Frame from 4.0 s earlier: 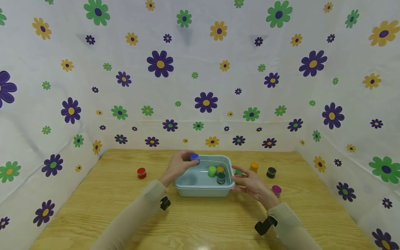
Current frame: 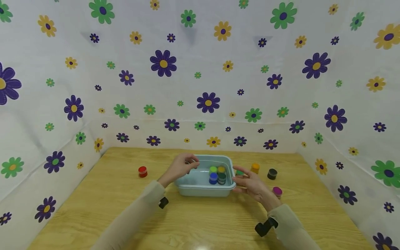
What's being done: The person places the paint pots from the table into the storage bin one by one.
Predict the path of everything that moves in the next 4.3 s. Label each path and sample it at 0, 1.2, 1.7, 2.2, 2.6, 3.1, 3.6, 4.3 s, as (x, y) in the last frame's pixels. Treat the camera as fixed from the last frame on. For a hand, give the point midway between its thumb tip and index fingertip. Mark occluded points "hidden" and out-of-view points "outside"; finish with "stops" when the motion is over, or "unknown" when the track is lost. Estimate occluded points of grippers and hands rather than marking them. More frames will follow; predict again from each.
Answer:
red paint pot: (143, 172) (143, 172) (143, 172) (143, 172) (143, 171) (143, 171) (145, 170) (155, 162)
left hand: (201, 162) (167, 161) (153, 160) (148, 164) (148, 168) (148, 169) (150, 167) (160, 157)

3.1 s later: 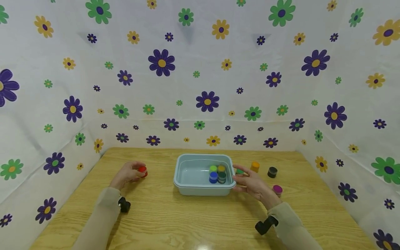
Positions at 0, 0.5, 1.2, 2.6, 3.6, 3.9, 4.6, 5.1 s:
red paint pot: (143, 171) (145, 170) (154, 162) (183, 158) (199, 163) (200, 164) (203, 169) (203, 172)
left hand: (148, 168) (150, 167) (159, 157) (188, 155) (204, 162) (204, 163) (206, 169) (206, 170)

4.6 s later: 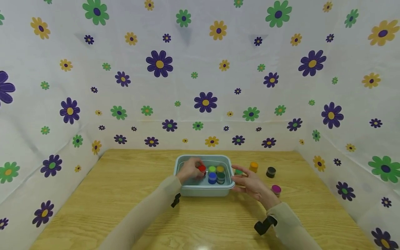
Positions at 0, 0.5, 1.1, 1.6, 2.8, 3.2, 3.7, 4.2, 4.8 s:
left hand: (205, 170) (205, 171) (204, 170) (203, 166) (193, 160) (182, 163) (179, 167) stops
right hand: (233, 169) (233, 170) (232, 170) (232, 170) (234, 171) (242, 167) (248, 169) (253, 177) (254, 184)

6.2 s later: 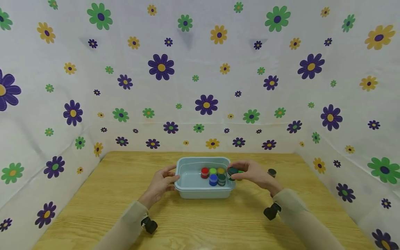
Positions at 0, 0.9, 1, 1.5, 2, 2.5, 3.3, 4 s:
dark teal paint pot: (233, 174) (210, 176) (209, 177) (206, 174) (205, 176) (205, 179) stops
right hand: (230, 171) (207, 174) (207, 174) (203, 172) (203, 175) (203, 178) (203, 177) (209, 169)

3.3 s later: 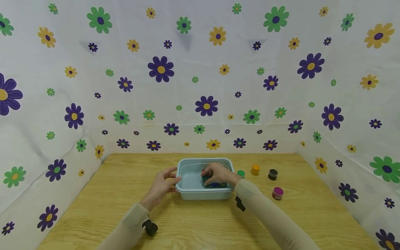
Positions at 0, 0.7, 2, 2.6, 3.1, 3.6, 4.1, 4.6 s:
green paint pot: (241, 174) (241, 174) (241, 174) (240, 174) (240, 174) (240, 167) (237, 159) (226, 159)
right hand: (204, 179) (210, 170) (238, 167) (238, 173) (238, 172) (237, 164) (234, 156) (223, 157)

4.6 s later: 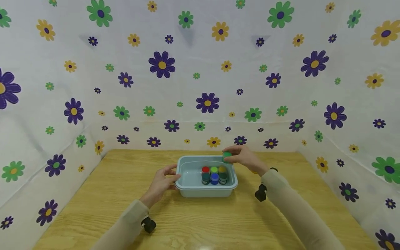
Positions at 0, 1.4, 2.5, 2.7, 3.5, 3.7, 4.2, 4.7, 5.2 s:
green paint pot: (227, 157) (199, 167) (197, 169) (197, 170) stops
right hand: (224, 155) (198, 164) (196, 166) (197, 167) (198, 170) (198, 169) (203, 162) (212, 161) (222, 162)

